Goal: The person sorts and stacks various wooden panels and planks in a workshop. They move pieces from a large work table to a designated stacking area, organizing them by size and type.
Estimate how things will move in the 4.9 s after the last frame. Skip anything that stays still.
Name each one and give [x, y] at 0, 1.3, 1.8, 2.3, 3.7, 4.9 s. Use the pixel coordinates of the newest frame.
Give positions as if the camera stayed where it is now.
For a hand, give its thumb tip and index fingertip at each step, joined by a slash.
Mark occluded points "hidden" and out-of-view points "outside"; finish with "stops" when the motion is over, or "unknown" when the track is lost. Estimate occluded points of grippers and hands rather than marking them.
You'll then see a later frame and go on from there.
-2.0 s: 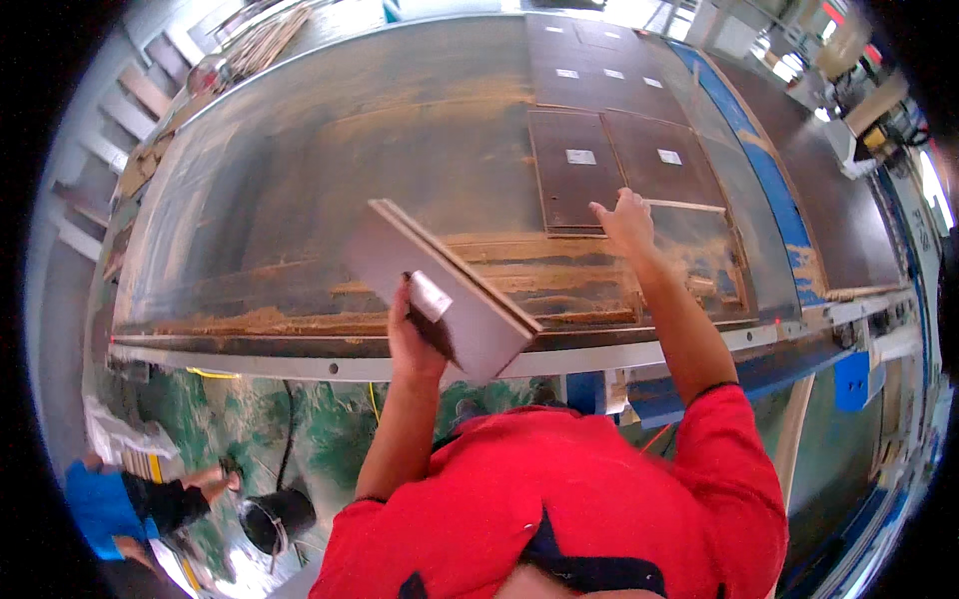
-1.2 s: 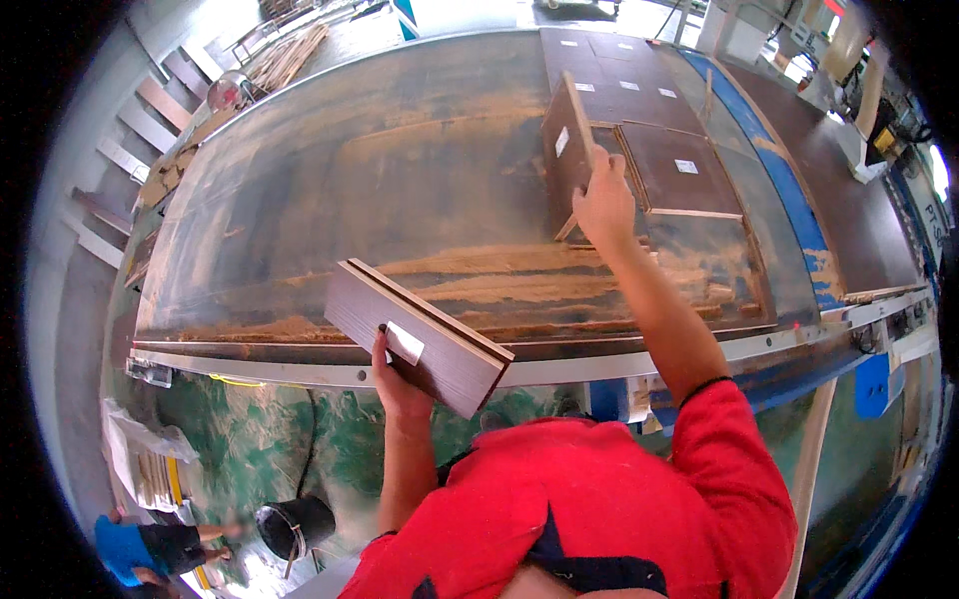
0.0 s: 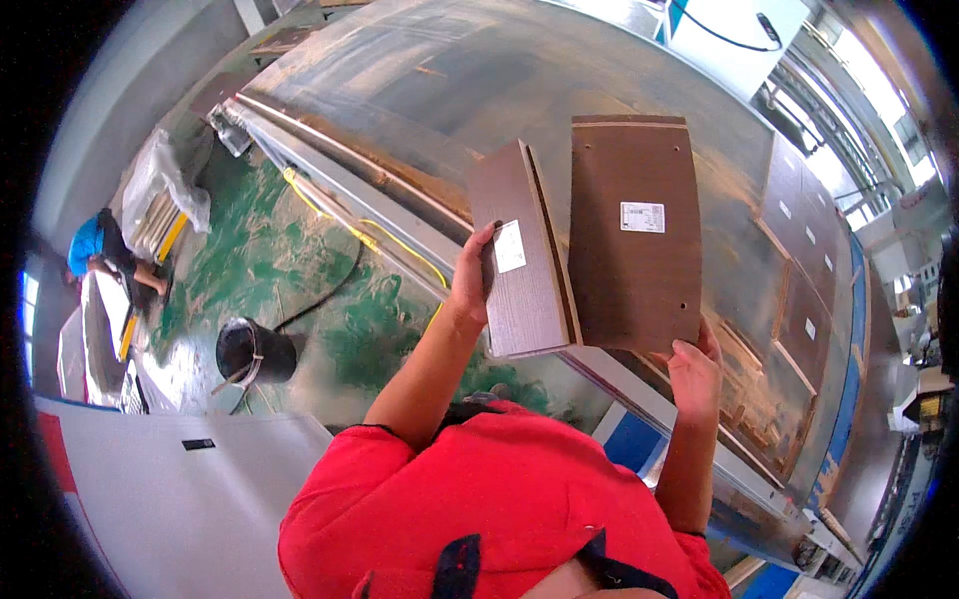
stack of small narrow brown panels: [521, 250] [388, 372] [316, 382] [283, 340] [300, 341] [238, 344]
wide brown panel with drilled holes: [635, 232] [419, 318] [334, 340] [308, 302] [330, 313] [251, 306]
long thin wooden offcut strip: [442, 211] [486, 232] [449, 191] [422, 211] [495, 278] [439, 119]
left hand: [493, 227]/[521, 225] [360, 380]/[370, 364] [295, 395]/[304, 379] [263, 346]/[275, 340] [278, 336]/[291, 325] [223, 353]/[230, 341]
right hand: [683, 346]/[683, 303] [600, 302]/[604, 287] [610, 289]/[617, 288] [598, 334]/[606, 335] [566, 347]/[578, 333] [434, 345]/[428, 330]

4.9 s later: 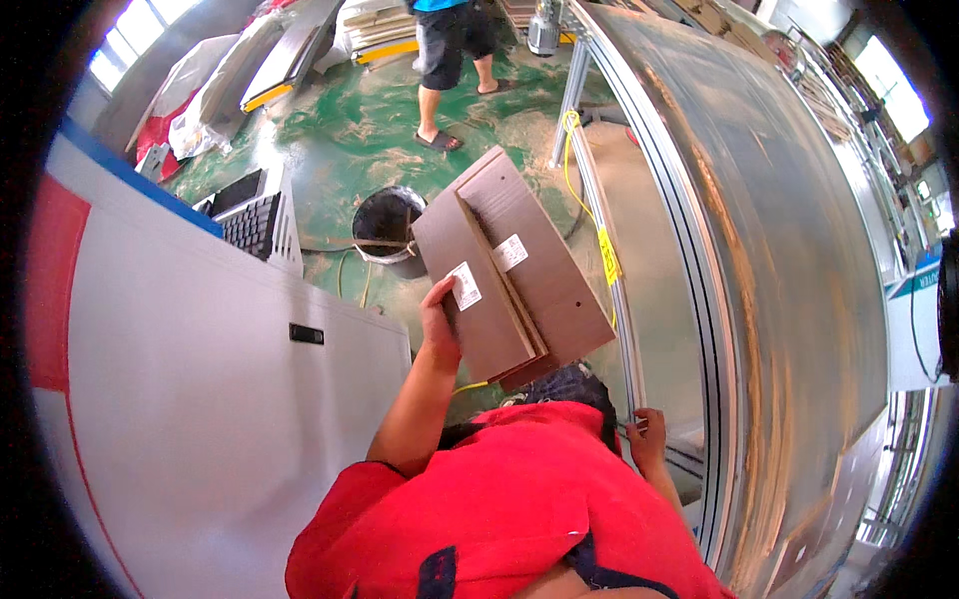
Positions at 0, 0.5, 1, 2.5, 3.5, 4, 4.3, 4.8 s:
stack of small narrow brown panels: [477, 288] [428, 151] [413, 77] outside outside outside outside [678, 2]
wide brown panel with drilled holes: [524, 264] [466, 128] [442, 63] outside outside outside outside [686, 6]
left hand: [449, 279]/[466, 273] [407, 148]/[417, 147] [398, 73]/[409, 74] outside outside outside outside [679, 0]/[681, 4]
right hand: [630, 429]/[637, 415] [599, 277]/[602, 267] [544, 114]/[544, 113] outside outside outside/[665, 0] [681, 3]/[678, 6] [708, 16]/[707, 18]

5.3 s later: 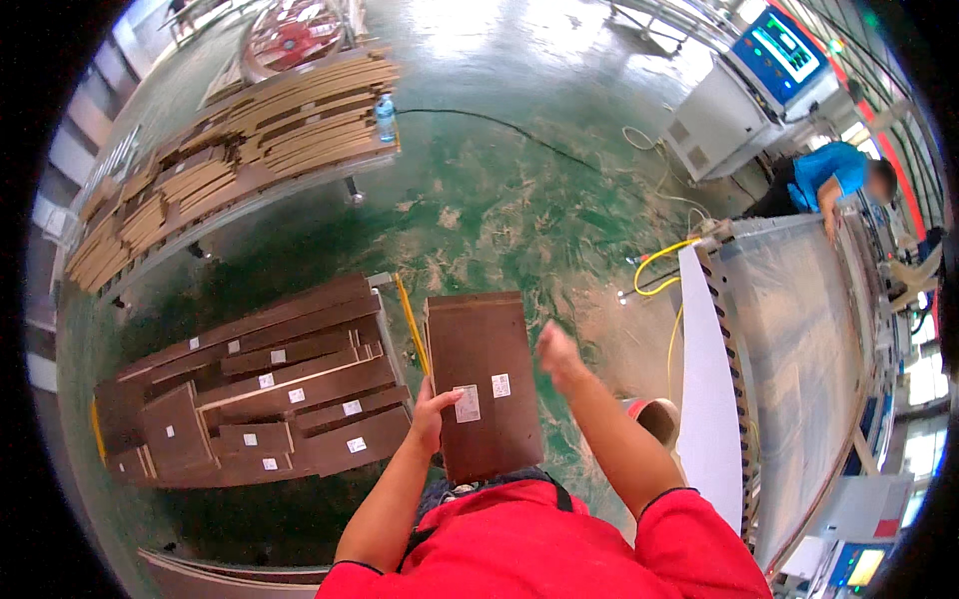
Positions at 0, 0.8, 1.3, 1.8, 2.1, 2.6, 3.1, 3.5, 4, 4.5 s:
stack of small narrow brown panels: [463, 398] [450, 403] [373, 432] [300, 468] [265, 465] [254, 441] stops
wide brown panel with drilled holes: [494, 385] [481, 385] [417, 398] [388, 413] [424, 411] [448, 432] [415, 441] [387, 454] [374, 446] [373, 450]
left hand: [458, 394]/[452, 370] [449, 396]/[439, 384] [374, 431]/[385, 427] [311, 468]/[321, 463] [272, 467]/[275, 466] [259, 444]/[263, 450] [269, 451]/[276, 455] [309, 470]/[314, 471] [330, 466]/[326, 467] [347, 476]/[354, 489]
right hand: [557, 314]/[541, 323] [555, 414]/[544, 418] [455, 420]/[453, 407] [398, 435]/[400, 417] [419, 437]/[426, 416] [430, 451]/[444, 434] [399, 457]/[412, 433] [389, 436]/[397, 428] [425, 448]/[434, 432] [425, 423]/[434, 414]

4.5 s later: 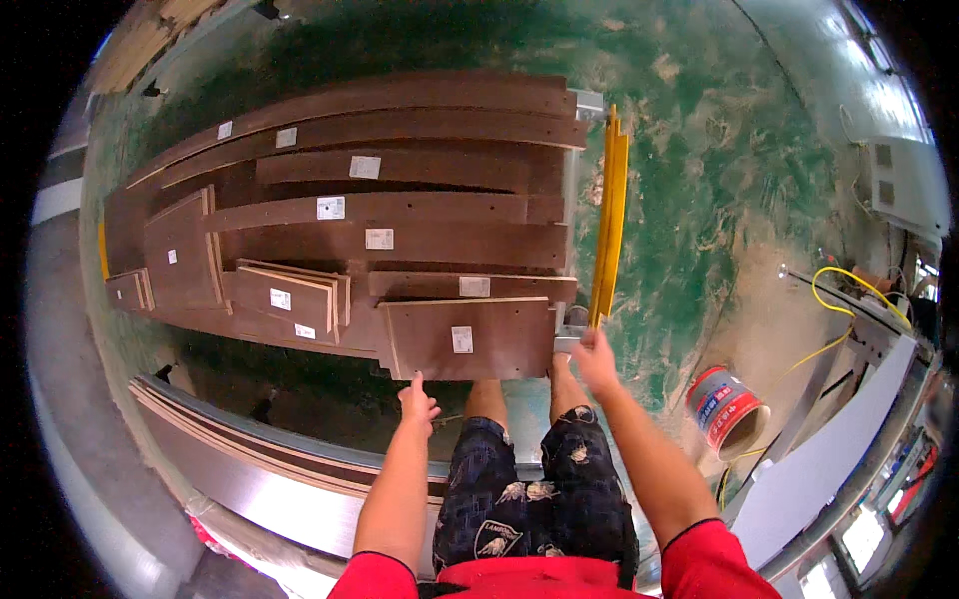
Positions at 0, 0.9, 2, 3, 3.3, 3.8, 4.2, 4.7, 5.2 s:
wide brown panel with drilled holes: [468, 340] [469, 335] [445, 334] stops
narrow brown plank with label: [474, 286] [478, 279] [454, 281] stops
left hand: [420, 372]/[419, 384] [430, 359]/[444, 361] [408, 376]/[420, 381] [636, 306]/[627, 301] [673, 388]/[665, 376] [743, 437]/[739, 427] [759, 450]/[756, 442] [751, 430]/[745, 419] [769, 537]/[763, 532]
right hand: [572, 344]/[585, 333] [576, 280]/[584, 276] [600, 354]/[609, 345] [547, 520]/[543, 518] [571, 526]/[565, 522] [644, 551]/[641, 547] [664, 594]/[664, 593] outside outside

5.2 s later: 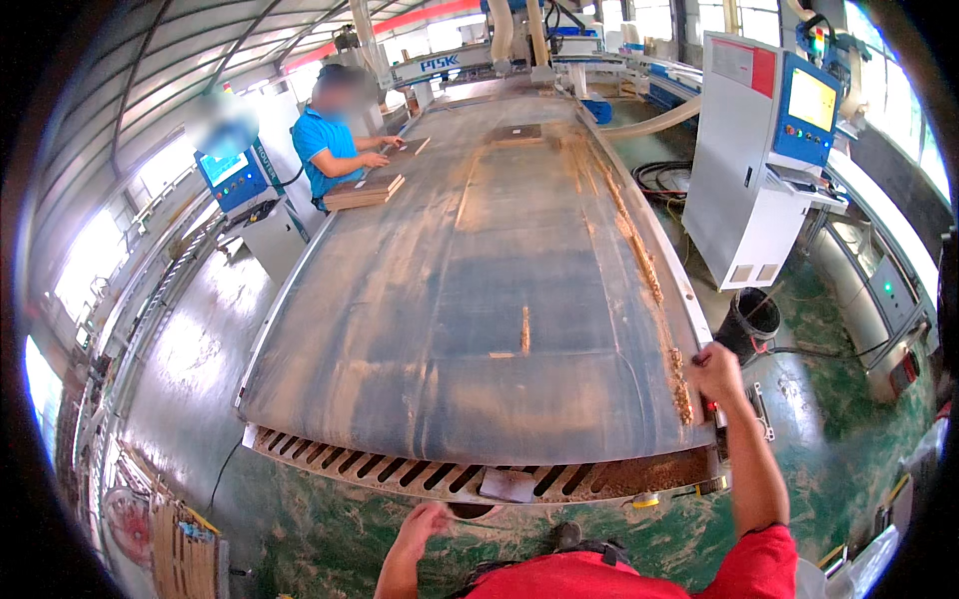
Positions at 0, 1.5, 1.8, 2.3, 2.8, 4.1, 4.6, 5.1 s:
long thin wooden offcut strip: [637, 225] [517, 338] [529, 324] [443, 270] [196, 333] [125, 438] [123, 415] [104, 401]
left hand: [434, 506]/[442, 509] outside outside outside outside [154, 520]/[161, 530] [129, 476]/[133, 485] [115, 451]/[118, 457]
right hand: [685, 373]/[699, 366] [482, 393]/[483, 394] [489, 387]/[492, 385] [290, 389]/[303, 354] [86, 431]/[80, 403] [119, 443]/[120, 444] [118, 417]/[121, 416] [99, 401]/[99, 400]

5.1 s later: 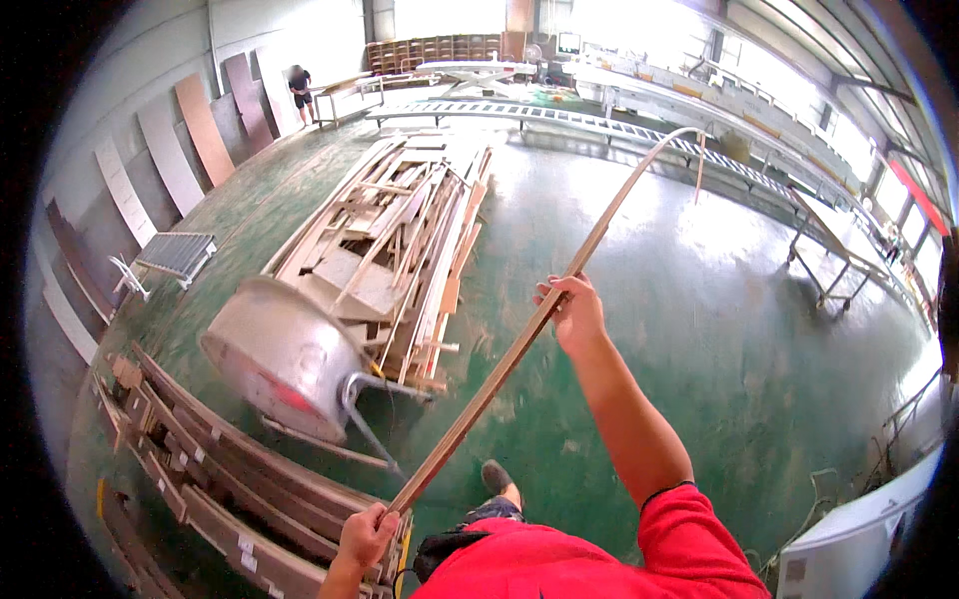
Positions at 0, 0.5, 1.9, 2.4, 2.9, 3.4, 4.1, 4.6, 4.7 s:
long thin wooden offcut strip: [566, 279] [478, 131] [456, 159] [457, 171] [454, 188] stops
left hand: [397, 516]/[387, 524] [414, 326]/[406, 339] [420, 229]/[406, 226] [436, 233]/[422, 239] [433, 247]/[420, 254] [426, 252]/[414, 259] [429, 250]/[415, 256] [438, 250]/[425, 258] [438, 250]/[426, 259]
right hand: [560, 283]/[564, 275] [481, 124]/[482, 121] [450, 170]/[453, 171] [450, 181]/[455, 183] [449, 203]/[454, 203] [444, 204]/[449, 205] [443, 198]/[445, 199] [449, 206]/[452, 205] [450, 207]/[454, 207]

